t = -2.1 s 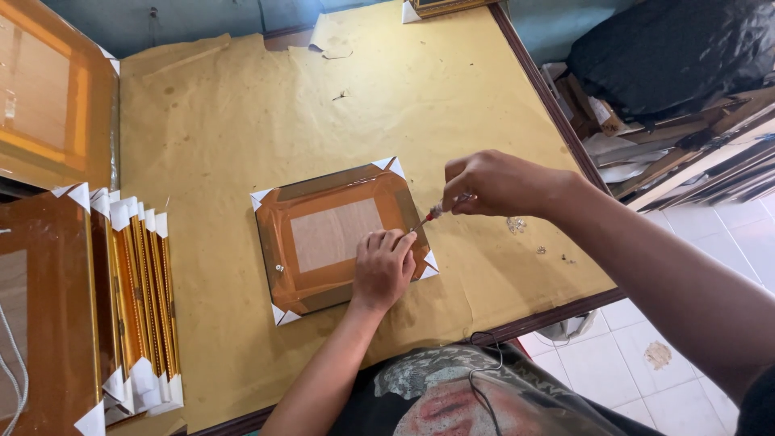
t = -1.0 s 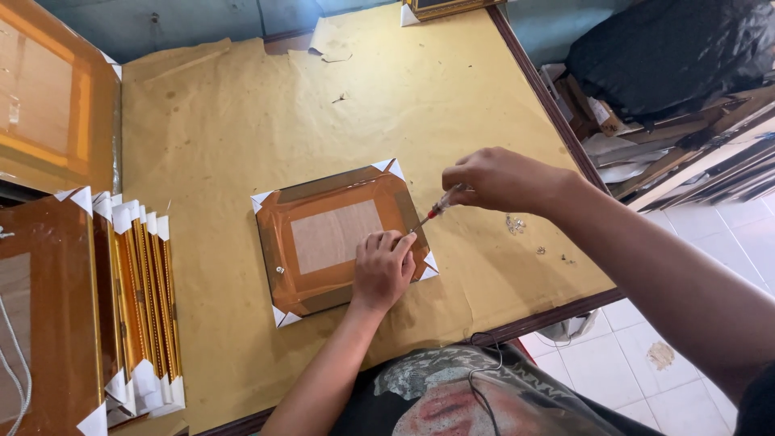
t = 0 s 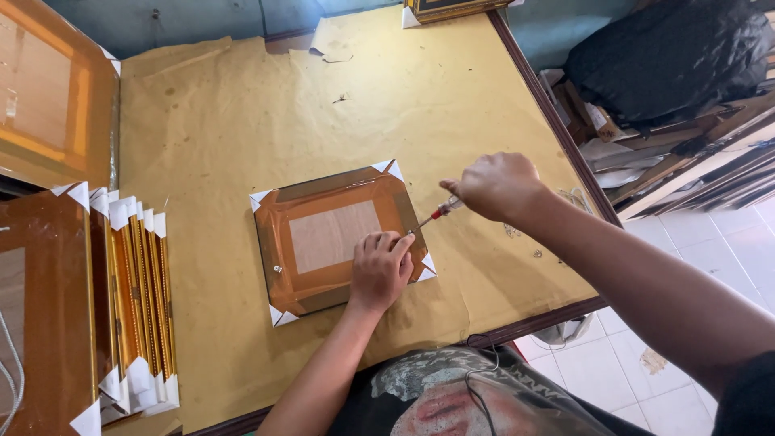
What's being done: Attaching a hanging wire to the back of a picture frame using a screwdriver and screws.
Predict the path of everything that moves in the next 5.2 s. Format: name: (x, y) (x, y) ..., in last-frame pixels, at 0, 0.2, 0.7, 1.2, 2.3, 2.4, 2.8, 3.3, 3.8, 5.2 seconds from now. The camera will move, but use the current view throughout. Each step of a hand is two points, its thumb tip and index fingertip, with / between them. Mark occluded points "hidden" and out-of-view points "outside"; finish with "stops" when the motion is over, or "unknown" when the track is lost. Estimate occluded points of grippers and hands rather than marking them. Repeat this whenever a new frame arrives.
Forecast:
right hand: (445, 185)/(475, 193) (448, 184)/(462, 193) (463, 215)/(461, 212) (450, 227)/(418, 164) (463, 213)/(448, 230) (458, 208)/(434, 228) (419, 215)/(427, 144) (444, 203)/(434, 175) (464, 205)/(427, 216) (467, 203)/(420, 202)

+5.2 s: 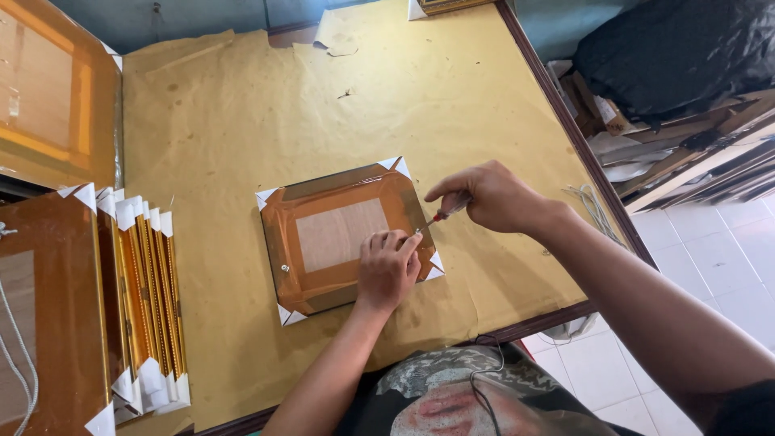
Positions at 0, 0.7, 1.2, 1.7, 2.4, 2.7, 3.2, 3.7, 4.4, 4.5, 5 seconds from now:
screwdriver with clear and red handle: (446, 211) (446, 215) (443, 212) (444, 212) (447, 213) (444, 217) (473, 210) (468, 216) stops
right hand: (476, 204)/(428, 203) (454, 193)/(454, 188) (466, 212)/(442, 201) (428, 199)/(445, 166) (463, 218)/(449, 198) (476, 223)/(455, 219) (477, 238)/(471, 235) (431, 236)/(437, 233) (414, 238)/(417, 237) (414, 241)/(415, 238) (418, 249)/(421, 249)

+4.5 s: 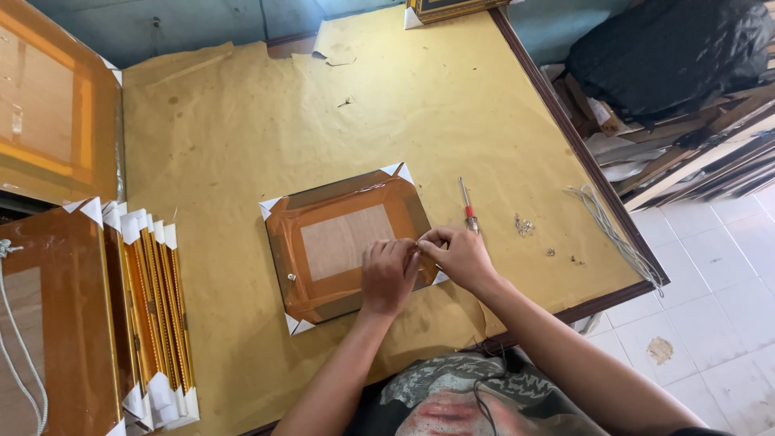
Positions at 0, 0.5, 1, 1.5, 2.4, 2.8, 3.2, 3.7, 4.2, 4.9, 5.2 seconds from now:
small metal ring hanger: (418, 243) (422, 246) (424, 255) (421, 254) hidden hidden hidden hidden (420, 259) (381, 257) (381, 257)
left hand: (417, 254)/(413, 248) (421, 255)/(420, 249) (422, 264)/(421, 258) (423, 258)/(413, 273) (426, 255)/(415, 273) (436, 251)/(426, 266) (436, 251)/(426, 266) (438, 247)/(430, 263) (413, 260)/(425, 266) (376, 262)/(379, 256) (377, 262)/(380, 258)
right hand: (422, 245)/(422, 242) (426, 253)/(428, 253) (425, 260)/(434, 262) (425, 260)/(429, 254) (566, 240)/(570, 238) (601, 251)/(602, 251) (610, 252)/(601, 253) (590, 233)/(580, 226) (425, 259)/(417, 249) (388, 259)/(383, 253) (386, 260)/(384, 252)

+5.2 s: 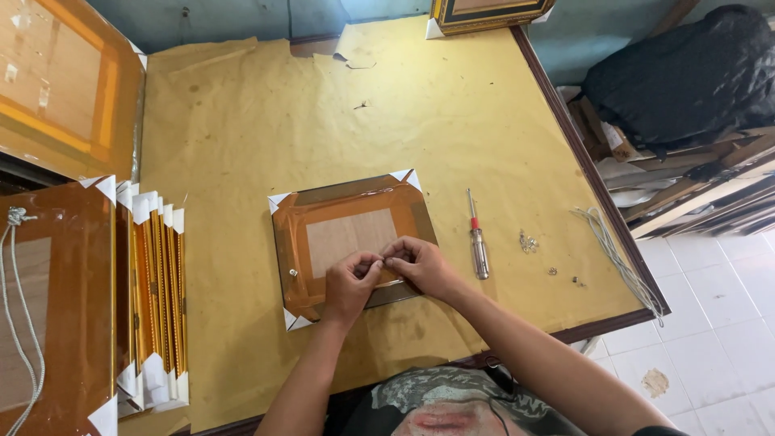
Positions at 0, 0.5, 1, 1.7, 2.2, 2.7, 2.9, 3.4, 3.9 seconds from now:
right hand: (388, 263)/(387, 255) (387, 267)/(388, 258) (386, 266)/(389, 257) (382, 263)/(384, 271) (382, 260)/(382, 270) (382, 261)/(381, 267) (382, 261)/(384, 269) (381, 265)/(379, 271) (382, 262)/(386, 269)

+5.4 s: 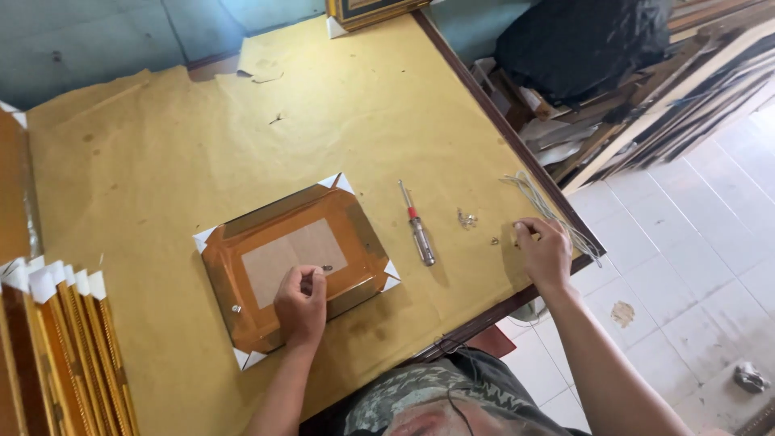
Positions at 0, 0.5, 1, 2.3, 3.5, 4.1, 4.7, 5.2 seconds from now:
small metal ring hanger: (327, 269) (336, 265) (338, 263) (324, 270) (339, 266) (336, 265) (328, 267) (432, 207)
right hand: (519, 226)/(518, 225) (509, 238)/(504, 233) (482, 217)/(482, 216) (332, 275)/(335, 271) (507, 238)/(500, 237) (504, 216)/(502, 213) (333, 270)/(336, 268) (434, 212)/(432, 223)

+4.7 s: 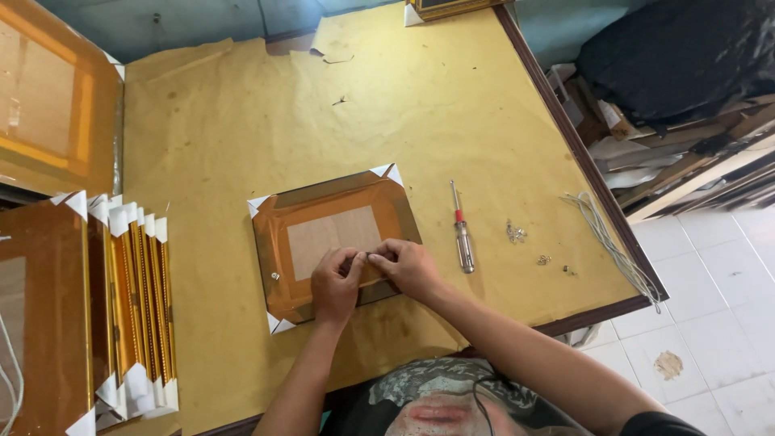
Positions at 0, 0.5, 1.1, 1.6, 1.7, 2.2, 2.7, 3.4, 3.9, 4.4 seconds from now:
small picture frame with white corner protectors: (339, 246) (339, 246) (339, 246) (339, 246) (339, 246) (339, 246) (343, 248) (368, 239) (344, 250) (344, 250)
screwdriver with clear and red handle: (461, 225) (461, 225) (461, 225) (461, 225) (461, 225) (461, 225) (464, 221) (370, 227) (336, 240) (332, 242)
small metal ring hanger: (367, 254) (484, 213) (537, 218) hidden hidden hidden hidden hidden hidden hidden
left hand: (361, 253)/(361, 258) (365, 253)/(369, 265) (379, 251)/(381, 260) (384, 251)/(383, 260) (385, 251)/(384, 263) (390, 259)/(382, 265) (280, 294)/(249, 283) (344, 280)/(321, 261) (334, 285)/(326, 270) (333, 287)/(325, 271)
right hand: (372, 258)/(374, 256) (485, 219)/(481, 230) (543, 222)/(539, 221) (549, 215)/(543, 206) (561, 212)/(546, 203) (455, 268)/(447, 252) (439, 263)/(439, 249) (365, 235)/(366, 213) (325, 244)/(324, 227) (317, 249)/(316, 232)

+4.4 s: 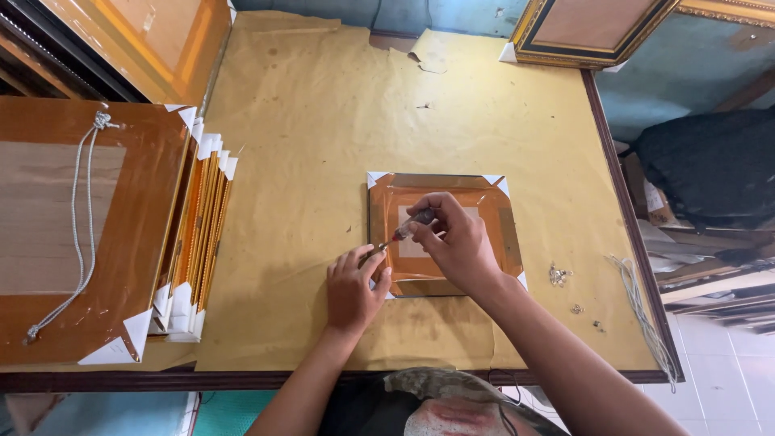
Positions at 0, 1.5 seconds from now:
right hand: (413, 227)/(416, 212) (400, 246)/(421, 243)

